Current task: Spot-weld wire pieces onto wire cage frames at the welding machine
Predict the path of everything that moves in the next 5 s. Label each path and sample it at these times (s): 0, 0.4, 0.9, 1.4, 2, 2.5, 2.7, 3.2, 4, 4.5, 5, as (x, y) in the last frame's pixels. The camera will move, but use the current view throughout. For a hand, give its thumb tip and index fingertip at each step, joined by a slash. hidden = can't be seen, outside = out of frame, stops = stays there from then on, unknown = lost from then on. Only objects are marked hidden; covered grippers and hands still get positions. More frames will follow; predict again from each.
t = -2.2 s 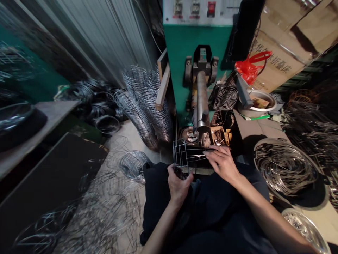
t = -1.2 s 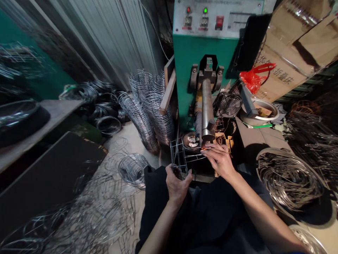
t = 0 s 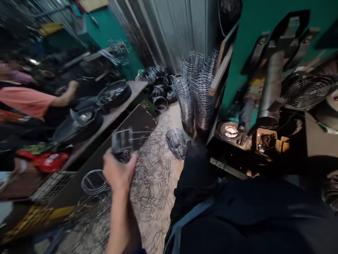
round wire cage frame: hidden hidden hidden (225, 142) (233, 165) (220, 152) (219, 151) (228, 148) (234, 143) (236, 139) (238, 136)
U-shaped wire piece: hidden hidden hidden hidden outside (271, 176) (272, 174) (258, 162) (256, 147) (257, 143) (258, 141)
left hand: (143, 151)/(120, 147) (180, 129)/(176, 127) unknown

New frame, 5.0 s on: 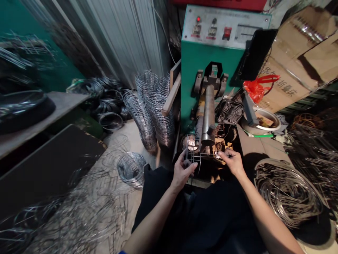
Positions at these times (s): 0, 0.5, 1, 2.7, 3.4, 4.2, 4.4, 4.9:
round wire cage frame: (193, 155) (193, 153) (193, 153) (190, 159) (191, 166) (192, 162) (192, 161) (185, 190)
U-shaped wire piece: (209, 155) (209, 155) (209, 154) (213, 169) (210, 170) (210, 163) (209, 162) hidden
U-shaped wire piece: hidden hidden hidden (251, 166) (210, 162) (210, 156) (209, 156) (213, 174)
left hand: (196, 163)/(187, 149) (196, 163)/(187, 148) (197, 162)/(187, 147) (193, 180)/(184, 163) (194, 182)/(183, 164) (195, 173)/(186, 157) (195, 172)/(187, 157) (181, 207)/(176, 171)
right hand: (219, 152)/(230, 160) (219, 152)/(230, 160) (219, 151)/(230, 160) (275, 164)/(268, 171) (221, 162)/(232, 170) (221, 156)/(231, 163) (221, 155)/(232, 163) (229, 179)/(233, 184)

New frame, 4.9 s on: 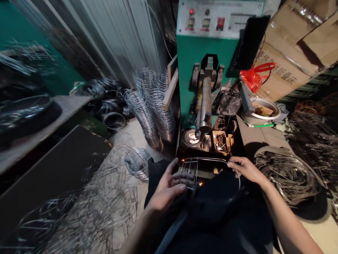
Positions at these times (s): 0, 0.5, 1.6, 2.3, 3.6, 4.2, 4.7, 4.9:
round wire cage frame: (187, 174) (184, 186) (192, 154) (195, 153) (194, 148) (194, 147) (194, 146) (194, 144)
U-shaped wire piece: (212, 159) (205, 165) hidden hidden hidden hidden hidden hidden
left hand: (184, 185)/(178, 159) (183, 199)/(178, 183) (192, 161)/(185, 151) (194, 158)/(189, 148) (196, 153)/(188, 143) (197, 151)/(188, 141) stops
right hand: (227, 164)/(231, 168) (219, 178)/(220, 178) (217, 142)/(226, 148) (218, 140)/(228, 146) (215, 140)/(222, 146) (215, 139)/(221, 145) unknown

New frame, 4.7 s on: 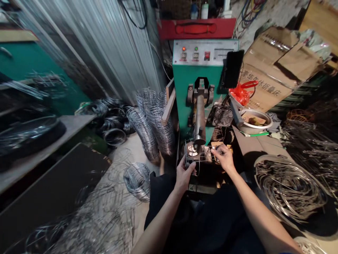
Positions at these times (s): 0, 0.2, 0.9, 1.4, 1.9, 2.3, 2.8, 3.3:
round wire cage frame: (192, 157) (192, 155) (204, 234) (206, 229) (206, 222) (205, 218) stops
left hand: (195, 162)/(188, 152) (195, 161)/(188, 153) (188, 194)/(189, 186) (195, 169)/(197, 170) (192, 160)/(194, 162) (190, 157)/(191, 160) stops

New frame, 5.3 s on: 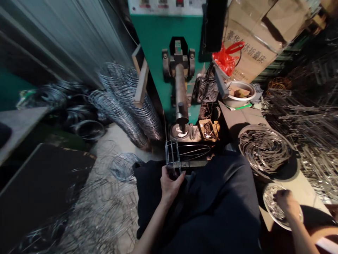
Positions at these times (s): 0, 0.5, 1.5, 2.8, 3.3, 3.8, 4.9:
round wire cage frame: (174, 156) (172, 153) (162, 145) (188, 194) (186, 187) (184, 182) (174, 161)
left hand: (183, 171)/(173, 171) (182, 171)/(172, 170) (174, 162)/(164, 163) (169, 179)/(177, 180) unknown
right hand: (275, 188)/(272, 191) (197, 148)/(192, 147) (187, 140)/(181, 139) (263, 164)/(265, 165) (271, 203)/(277, 208) (276, 199)/(284, 208) (202, 162)/(195, 160)

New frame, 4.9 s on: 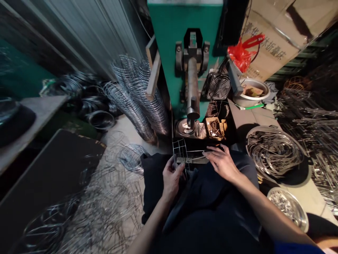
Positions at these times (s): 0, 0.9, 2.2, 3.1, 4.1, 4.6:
round wire cage frame: (181, 155) (170, 139) (169, 134) (147, 148) hidden hidden
left hand: (183, 163)/(176, 155) (171, 143)/(166, 139) (169, 132)/(167, 130) (139, 149)/(137, 145) unknown
right hand: (209, 158)/(202, 156) (195, 138)/(192, 138) (197, 128)/(199, 133) (224, 141)/(223, 142) (268, 159)/(272, 163) (266, 153)/(266, 160)

